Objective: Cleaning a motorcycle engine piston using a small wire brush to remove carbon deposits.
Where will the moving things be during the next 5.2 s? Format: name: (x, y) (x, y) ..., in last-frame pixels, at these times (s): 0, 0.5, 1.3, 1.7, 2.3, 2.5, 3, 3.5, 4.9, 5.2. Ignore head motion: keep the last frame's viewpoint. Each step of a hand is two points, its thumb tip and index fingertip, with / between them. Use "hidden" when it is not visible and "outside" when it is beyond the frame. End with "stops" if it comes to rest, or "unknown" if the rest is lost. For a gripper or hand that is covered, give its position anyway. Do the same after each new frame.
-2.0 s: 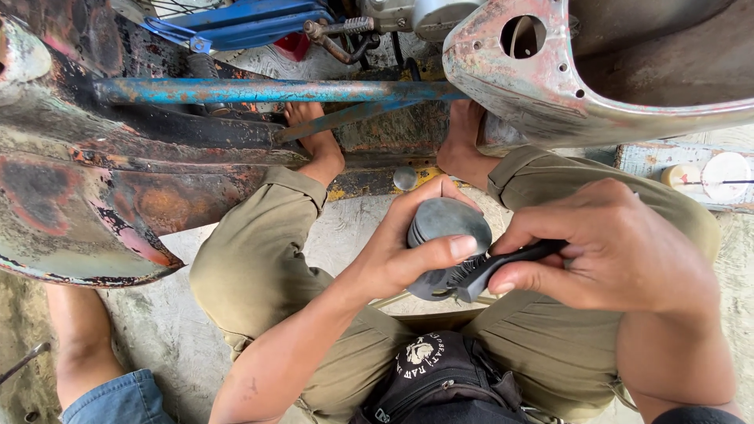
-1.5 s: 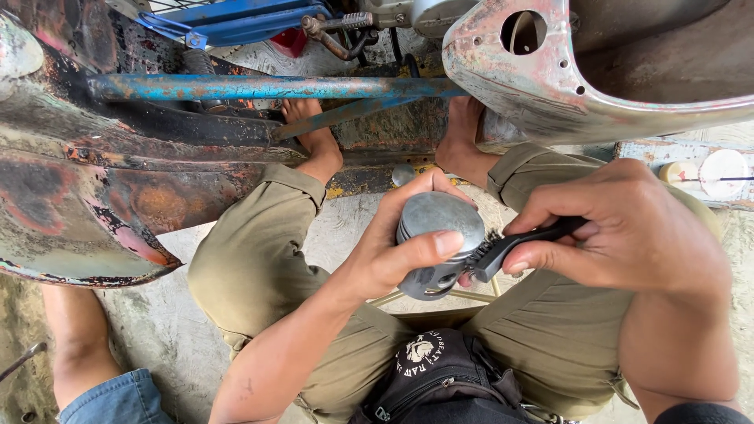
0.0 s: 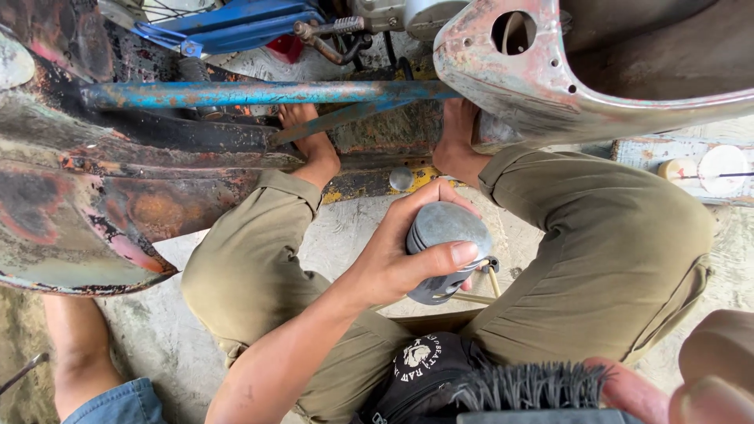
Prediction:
gray metal piston: (445, 250) (444, 251) (421, 213) (434, 194) (428, 205) (433, 212) (420, 210) (428, 211) (415, 214) (414, 214)
small black wire brush: hidden hidden (508, 205) (538, 191) (517, 207) (514, 213) (519, 199) (495, 215) (513, 197) (510, 197)
left hand: (472, 251)/(473, 226) (469, 250)/(471, 226) (429, 166)/(458, 172) (447, 158)/(463, 154) (438, 172)/(455, 169) (446, 181)/(458, 175) (434, 179)/(445, 171) (438, 180)/(448, 175) (425, 179)/(441, 175) (423, 180)/(440, 175)

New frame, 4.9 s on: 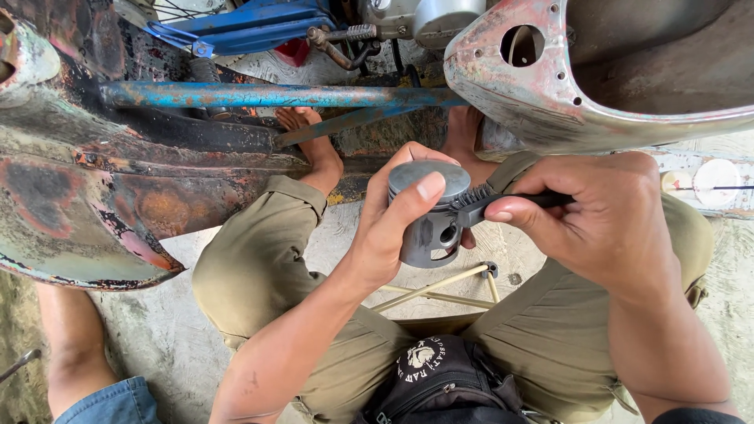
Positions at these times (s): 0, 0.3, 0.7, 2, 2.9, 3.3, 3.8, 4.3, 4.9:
gray metal piston: (430, 216) (429, 215) (429, 215) (424, 218) (433, 214) (429, 215) (447, 216) (438, 219) (441, 222)
small black wire brush: (524, 201) (522, 202) (516, 202) (524, 190) (496, 206) (519, 192) (507, 207) (539, 196) (537, 208)
left hand: (442, 182)/(455, 179) (440, 183)/(453, 178) (438, 180)/(451, 177) (420, 174)/(452, 180) (423, 173)/(449, 179) (420, 170)/(452, 177) (438, 172)/(466, 183) (440, 178)/(462, 183) (455, 200)/(461, 184)
right hand: (486, 211)/(511, 210) (482, 211)/(508, 209) (481, 214)/(508, 205) (489, 200)/(514, 194) (466, 216)/(495, 201) (480, 202)/(503, 197) (478, 214)/(496, 209) (493, 206)/(509, 205) (500, 224)/(524, 219)

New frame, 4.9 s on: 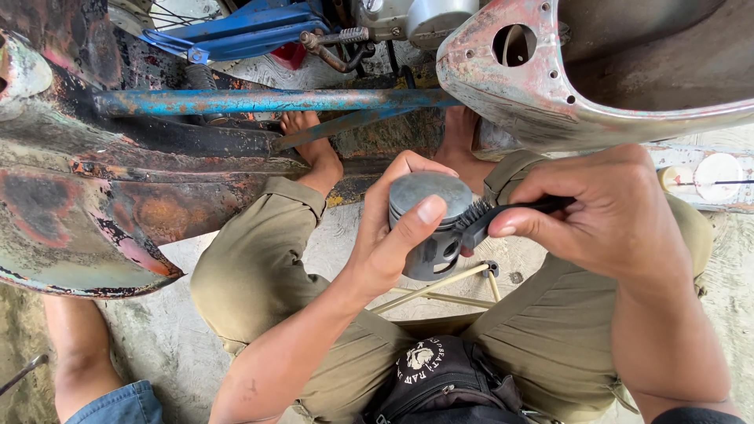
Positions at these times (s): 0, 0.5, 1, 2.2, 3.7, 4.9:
gray metal piston: (430, 226) (434, 223) (428, 226) (432, 216) (454, 229) (458, 235)
small black wire brush: (528, 210) (504, 235) (525, 210) (519, 228) (530, 200) (536, 195)
left hand: (442, 204)/(451, 187) (445, 213)/(451, 185) (439, 208)/(449, 185) (471, 247)/(452, 180) (480, 243)/(468, 195) (486, 243)/(469, 199)
right hand: (491, 226)/(516, 221) (477, 253)/(505, 239) (488, 232)/(512, 222) (488, 235)/(511, 234) (483, 220)/(513, 218) (488, 218)/(514, 217)

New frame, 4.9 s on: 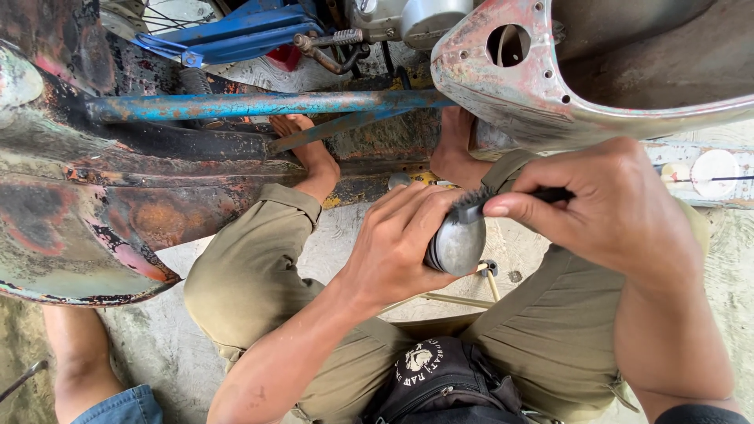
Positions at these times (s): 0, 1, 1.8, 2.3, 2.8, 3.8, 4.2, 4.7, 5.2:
gray metal piston: (455, 238) (434, 228) (433, 223) (435, 222) (432, 215) (423, 201) (415, 222) (416, 219) (412, 214)
small black wire brush: (533, 197) (529, 212) (525, 219) (523, 222) (524, 211) (523, 178) (516, 193) (487, 234) (509, 205)
left hand: (483, 245)/(465, 201) (476, 252)/(447, 188) (469, 244)/(446, 185) (468, 246)/(448, 186) (467, 236)/(445, 181) (476, 230)/(448, 182) (434, 203)/(446, 181) (420, 184)/(449, 183) (416, 174)/(440, 176)
right hand: (484, 221)/(511, 219) (491, 231)/(516, 230) (486, 241)/(512, 235) (481, 246)/(511, 242) (481, 224)/(509, 229) (481, 179)/(521, 201) (470, 196)/(494, 208) (451, 246)/(492, 247) (459, 217)/(495, 218)

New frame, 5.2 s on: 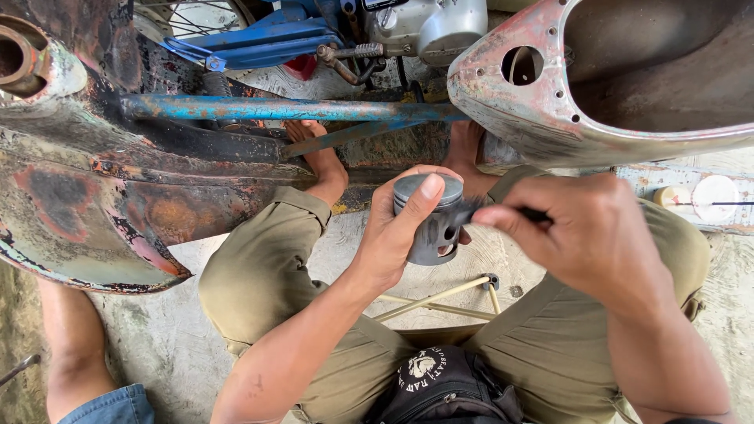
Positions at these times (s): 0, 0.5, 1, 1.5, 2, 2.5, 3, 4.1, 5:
gray metal piston: (430, 219) (432, 215) (430, 215) (429, 215) (430, 215) (426, 210) (409, 205) (412, 194) (447, 206)
small black wire brush: (524, 214) (499, 241) (522, 216) (495, 245) (521, 217) (493, 240) (516, 220) (516, 219) (544, 194)
left hand: (438, 181)/(458, 185) (442, 178)/(457, 183) (443, 176)/(454, 183) (443, 177)/(451, 183) (443, 177)/(452, 185) (439, 171)/(444, 176) (406, 163)/(428, 166) (378, 158)/(412, 150) (429, 158)/(465, 169)
right hand: (476, 223)/(510, 227) (461, 246)/(506, 248) (471, 227)/(508, 229) (453, 253)/(493, 252) (472, 227)/(505, 231) (449, 250)/(493, 249) (467, 227)/(520, 237) (467, 224)/(510, 238) (504, 182)/(530, 214)

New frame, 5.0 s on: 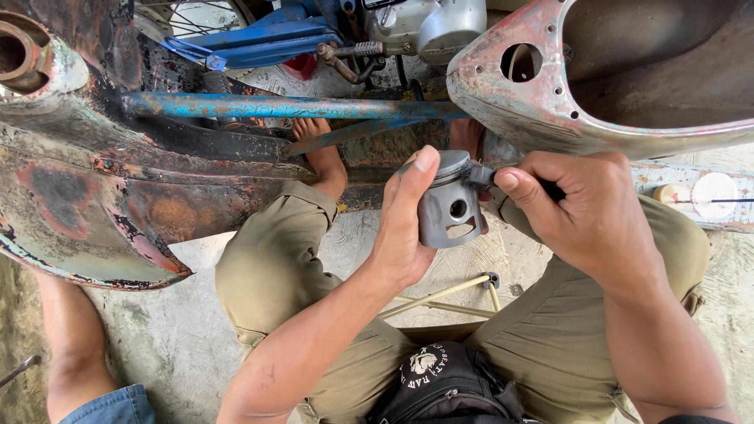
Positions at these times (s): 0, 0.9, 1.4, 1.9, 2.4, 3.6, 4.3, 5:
gray metal piston: (445, 200) (442, 202) (440, 200) (434, 207) (429, 207) stops
small black wire brush: (542, 187) (530, 232) (541, 193) (509, 229) (530, 204) (523, 217) (528, 210) (531, 203)
left hand: (427, 152)/(463, 164) (446, 163)/(462, 174) (422, 151)/(464, 167) (431, 169)/(467, 166) (428, 172)/(470, 169) (433, 178)/(473, 177) (436, 183)/(467, 173) (435, 182)/(467, 173)
right hand: (501, 176)/(528, 208) (484, 238)/(529, 242) (489, 207)/(519, 208) (474, 234)/(510, 241) (483, 213)/(506, 220) (478, 229)/(501, 227) (479, 225)/(500, 224) (477, 225)/(507, 220)

